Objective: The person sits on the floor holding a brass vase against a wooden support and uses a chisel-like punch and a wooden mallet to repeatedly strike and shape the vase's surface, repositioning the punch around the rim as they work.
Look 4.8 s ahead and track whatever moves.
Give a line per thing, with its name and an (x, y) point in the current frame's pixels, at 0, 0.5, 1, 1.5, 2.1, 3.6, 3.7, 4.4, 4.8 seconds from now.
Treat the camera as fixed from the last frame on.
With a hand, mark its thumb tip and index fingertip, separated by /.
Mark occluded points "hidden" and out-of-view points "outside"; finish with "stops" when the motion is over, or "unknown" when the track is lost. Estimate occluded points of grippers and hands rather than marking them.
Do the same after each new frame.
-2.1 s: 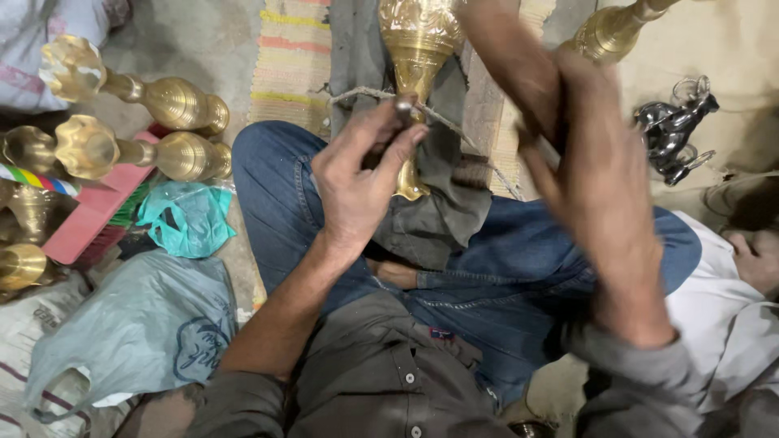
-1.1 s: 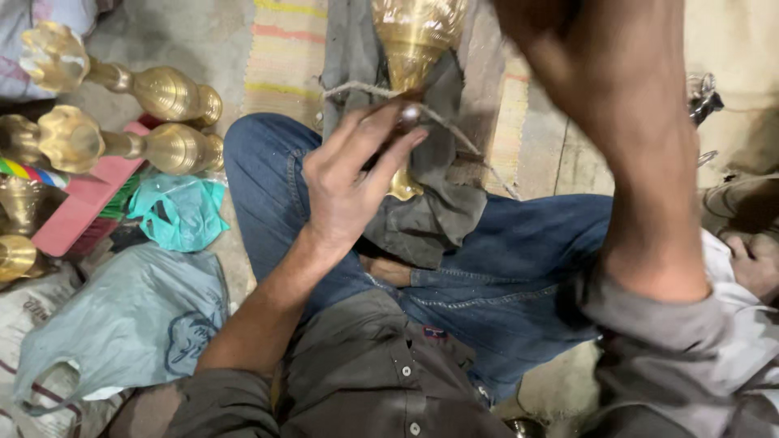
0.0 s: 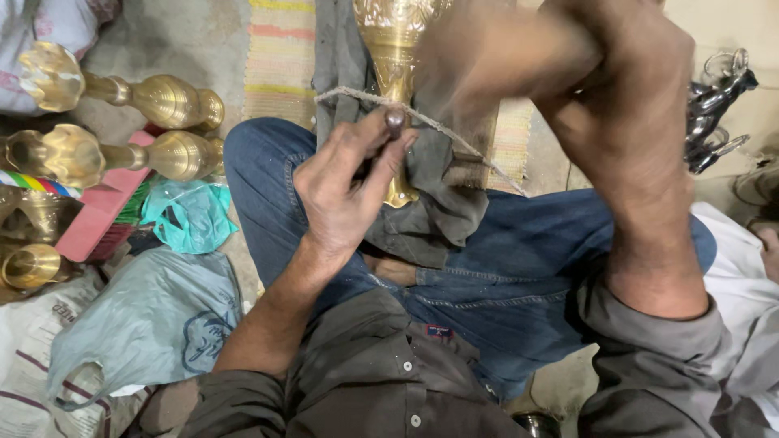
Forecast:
wooden mallet: (542, 51) (507, 78) (520, 66) (519, 73) (538, 79) (546, 40) (530, 90) (524, 88) (513, 85)
left hand: (402, 142)/(383, 120) (406, 138)/(388, 116) (407, 134)/(387, 107) (405, 140)/(385, 120) (412, 135)/(390, 102) (415, 139)/(397, 113) (415, 137)/(397, 111) (417, 136)/(398, 111) (418, 139)/(404, 98)
right hand: (554, 74)/(547, 56) (548, 68)/(552, 49) (563, 75)/(564, 60) (576, 91)/(574, 61) (582, 98)/(592, 66) (579, 112)/(580, 91) (580, 114)/(578, 92) (560, 108)/(568, 83) (544, 92)/(561, 68)

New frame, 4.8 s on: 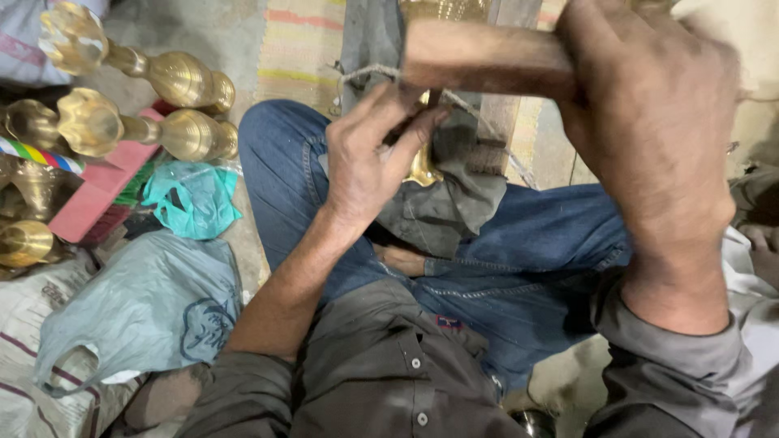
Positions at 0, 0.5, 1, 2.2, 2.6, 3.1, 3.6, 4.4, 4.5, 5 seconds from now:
wooden mallet: (542, 63) (548, 56) (558, 43) (581, 4) (546, 45) (572, 9) (539, 6) (546, 32) outside (584, 1)
metal chisel punch: (435, 97) (434, 95) (434, 88) (435, 75) (432, 80) (434, 74) stops
left hand: (441, 118)/(432, 75) (437, 114)/(430, 73) (438, 111)/(429, 66) (440, 110)/(433, 64) (439, 108)/(435, 59) (437, 111)/(436, 67) (438, 109)/(428, 60) (438, 106)/(427, 56) (439, 106)/(427, 57) (435, 108)/(424, 62)
right hand: (569, 72)/(590, 45) (567, 67)/(583, 54) (579, 52)/(589, 41) (551, 57)/(591, 56) (562, 64)/(570, 44) (539, 59)/(572, 37) (553, 39)/outside (548, 33)/(578, 37) (553, 36)/(582, 33) (550, 50)/(586, 44)

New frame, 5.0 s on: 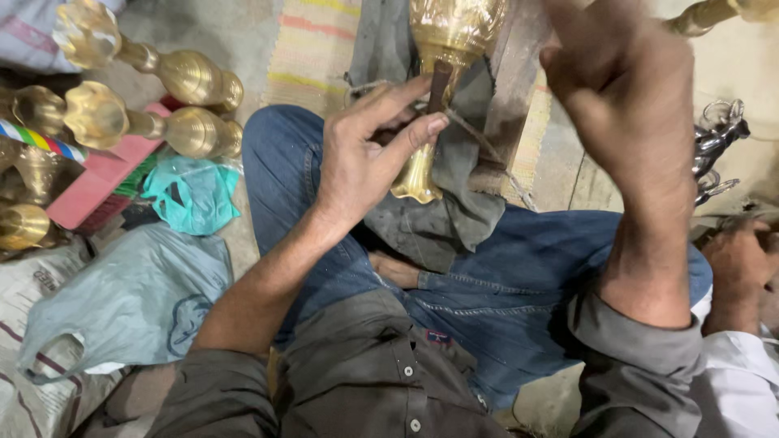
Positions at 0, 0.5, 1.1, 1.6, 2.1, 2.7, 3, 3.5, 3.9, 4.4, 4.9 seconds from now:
wooden mallet: (590, 36) (546, 51) (581, 15) (575, 36) (544, 59) (584, 25) (544, 53) (563, 29) (562, 33) (566, 30) (548, 53)
metal chisel punch: (438, 91) (419, 91) (430, 92) stops
right hand: (554, 80)/(590, 78) (551, 72)/(569, 44) (557, 54)/(578, 37) (548, 68)/(584, 49) (548, 75)/(572, 59) (546, 56)/(580, 49) (548, 63)/(570, 44) (546, 70)/(583, 53) (543, 63)/(589, 54) (544, 62)/(599, 90) (555, 78)/(570, 57)

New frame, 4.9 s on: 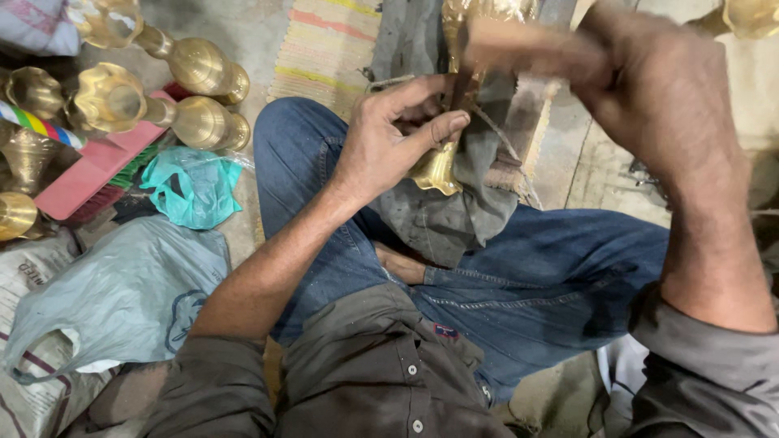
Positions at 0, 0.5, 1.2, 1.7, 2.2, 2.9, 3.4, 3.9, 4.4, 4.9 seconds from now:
wooden mallet: (572, 56) (611, 32) (613, 28) (594, 40) (597, 42) (602, 46) (569, 71) (581, 74) (615, 64) (603, 71)
metal chisel punch: (460, 89) (459, 89) (457, 86) (459, 88) (353, 48) (490, 106) (493, 104) stops
engraved brass vase: (458, 51) (458, 51) (458, 51) (458, 51) (471, 55) (484, 59) stops
left hand: (460, 123)/(458, 84) (458, 122)/(463, 83) (456, 122)/(461, 81) (455, 122)/(459, 84) (373, 70)/(369, 35) (482, 139)/(486, 94) (488, 134)/(487, 96) (491, 137)/(486, 101) (491, 134)/(490, 95) (493, 134)/(493, 93)
right hand: (576, 80)/(593, 60) (573, 70)/(604, 67) (586, 64)/(604, 51) (562, 77)/(601, 70) unknown

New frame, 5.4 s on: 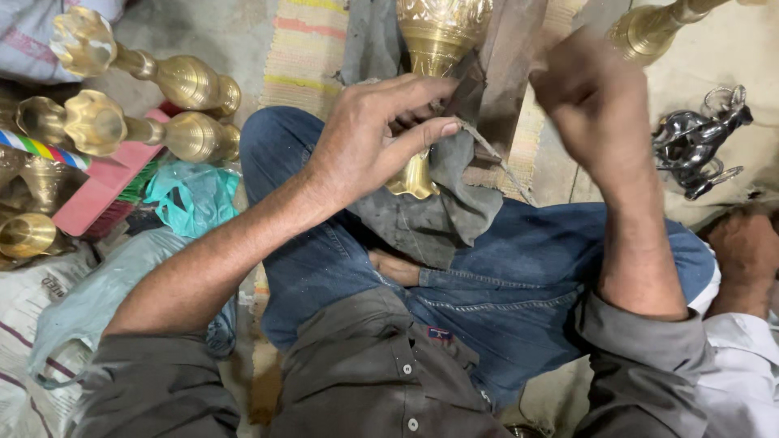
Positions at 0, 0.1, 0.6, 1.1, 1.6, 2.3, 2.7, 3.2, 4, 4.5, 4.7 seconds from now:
wooden mallet: (566, 67) (557, 61) (566, 59) (585, 57) (598, 53) (573, 61) (542, 81) (559, 69) (536, 79) (603, 45) (573, 60)
right hand: (542, 77)/(565, 70) (542, 79)/(570, 77) (544, 77)/(565, 65) (538, 73)/(558, 69) (549, 80)/(557, 76) (555, 75)/(580, 59) (543, 89)/(559, 83) (539, 88)/(562, 74) (535, 86)/(554, 82) (550, 84)/(572, 76) (541, 91)/(566, 63)

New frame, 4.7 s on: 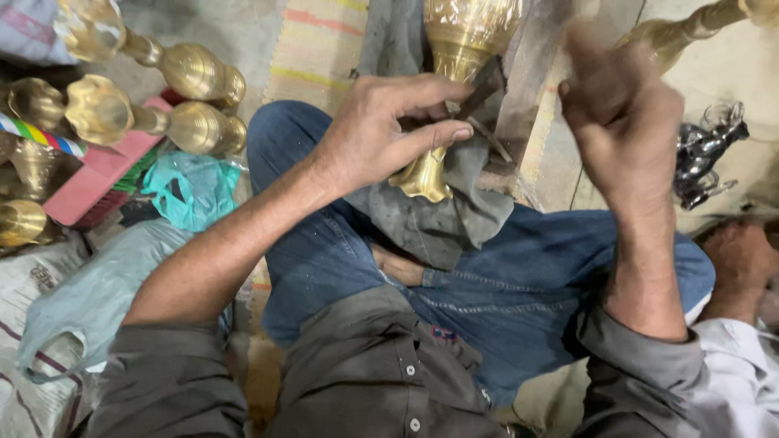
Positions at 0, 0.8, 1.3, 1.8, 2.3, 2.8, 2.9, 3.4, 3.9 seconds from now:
wooden mallet: (599, 71) (642, 48) (631, 57) (712, 64) (626, 70) (639, 73) (570, 92) (609, 78) (469, 185)
metal chisel punch: (472, 102) (465, 99) (462, 96) (461, 99) (462, 99) (456, 101) (452, 106) (452, 102) (398, 52)
left hand: (462, 135)/(465, 95) (458, 130)/(464, 90) (453, 126)/(465, 86) (453, 130)/(466, 87) (451, 132)/(462, 90) (447, 130)/(457, 90) (447, 130)/(460, 89) (444, 130)/(462, 94) (407, 92)/(414, 53)
right hand: (563, 100)/(592, 73) (589, 84)/(611, 81) (604, 74)/(636, 89) (639, 71)/(667, 47) (595, 104)/(624, 102) (606, 102)/(619, 95) (601, 101)/(617, 96) (591, 115)/(623, 84) (494, 191)/(497, 162)

